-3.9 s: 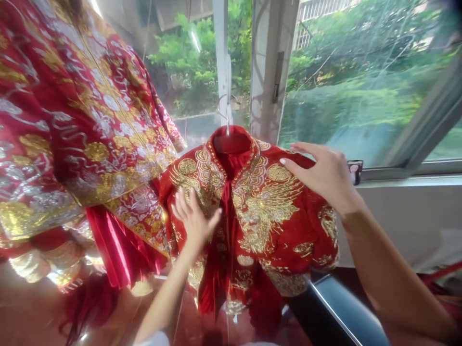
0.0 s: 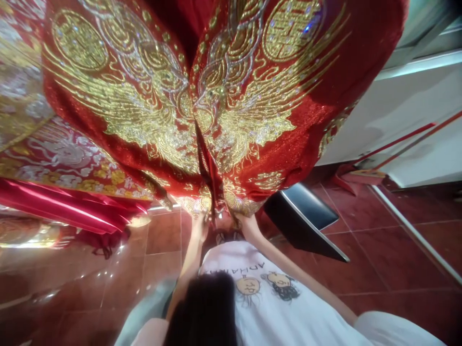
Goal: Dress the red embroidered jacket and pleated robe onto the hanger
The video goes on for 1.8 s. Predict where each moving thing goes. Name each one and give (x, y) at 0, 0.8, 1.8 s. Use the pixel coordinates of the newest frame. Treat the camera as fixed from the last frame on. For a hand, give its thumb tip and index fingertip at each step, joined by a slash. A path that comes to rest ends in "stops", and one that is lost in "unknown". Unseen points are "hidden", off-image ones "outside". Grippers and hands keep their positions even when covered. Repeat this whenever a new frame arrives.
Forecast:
right hand: (234, 213)/(236, 207) (225, 209)/(226, 203) (222, 207)/(223, 200)

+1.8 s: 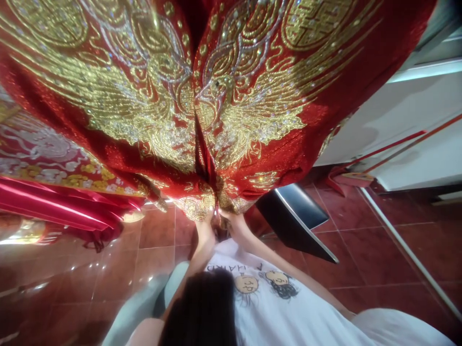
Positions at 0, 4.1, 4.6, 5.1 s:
red jacket with gold embroidery: (209, 115) (200, 144) (200, 140) (195, 147)
left hand: (212, 207)/(205, 199) outside/(70, 22) (83, 23)/(90, 38) (78, 19)/(86, 19)
right hand: (218, 208)/(220, 200) outside outside (182, 68)/(192, 52)

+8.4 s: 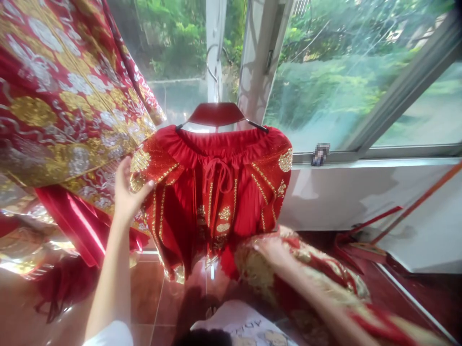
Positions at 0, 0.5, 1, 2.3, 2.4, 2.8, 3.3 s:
red jacket with gold embroidery: (303, 279) (312, 306) stops
left hand: (154, 180)/(140, 169) (200, 194)/(201, 194) (198, 238)/(199, 237) (217, 198)/(218, 190) (214, 190)/(214, 186) (209, 196)/(210, 201) (211, 198)/(210, 200)
right hand: (245, 254)/(247, 250) (243, 265)/(241, 262) (243, 190)/(235, 181) (219, 220)/(213, 221) (219, 206)/(213, 201) (218, 199)/(215, 202) (214, 204)/(212, 210)

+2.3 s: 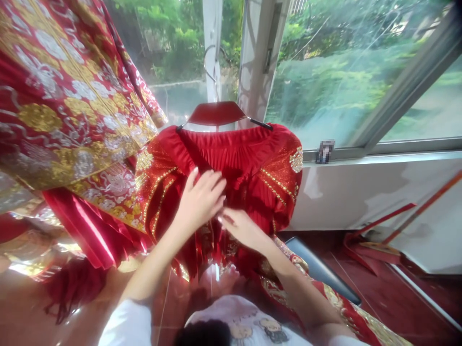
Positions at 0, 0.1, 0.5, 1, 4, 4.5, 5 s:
red pleated robe skirt: (220, 197) (220, 198) (221, 194) (221, 194) (209, 221) (210, 215) (213, 219)
left hand: (219, 198)/(220, 190) (216, 190)/(216, 186) (211, 196)/(212, 201) (213, 198)/(213, 200) unknown
right hand: (222, 220)/(216, 221) (222, 206)/(216, 202) (221, 199)/(217, 202) (216, 204)/(214, 210) (267, 140)/(264, 138) (294, 119)/(286, 147) (284, 131)/(293, 149)

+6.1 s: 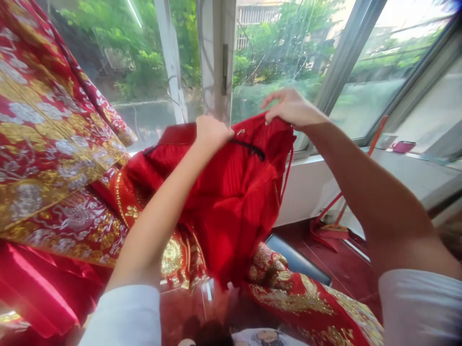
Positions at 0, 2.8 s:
red pleated robe skirt: (220, 202) (207, 219)

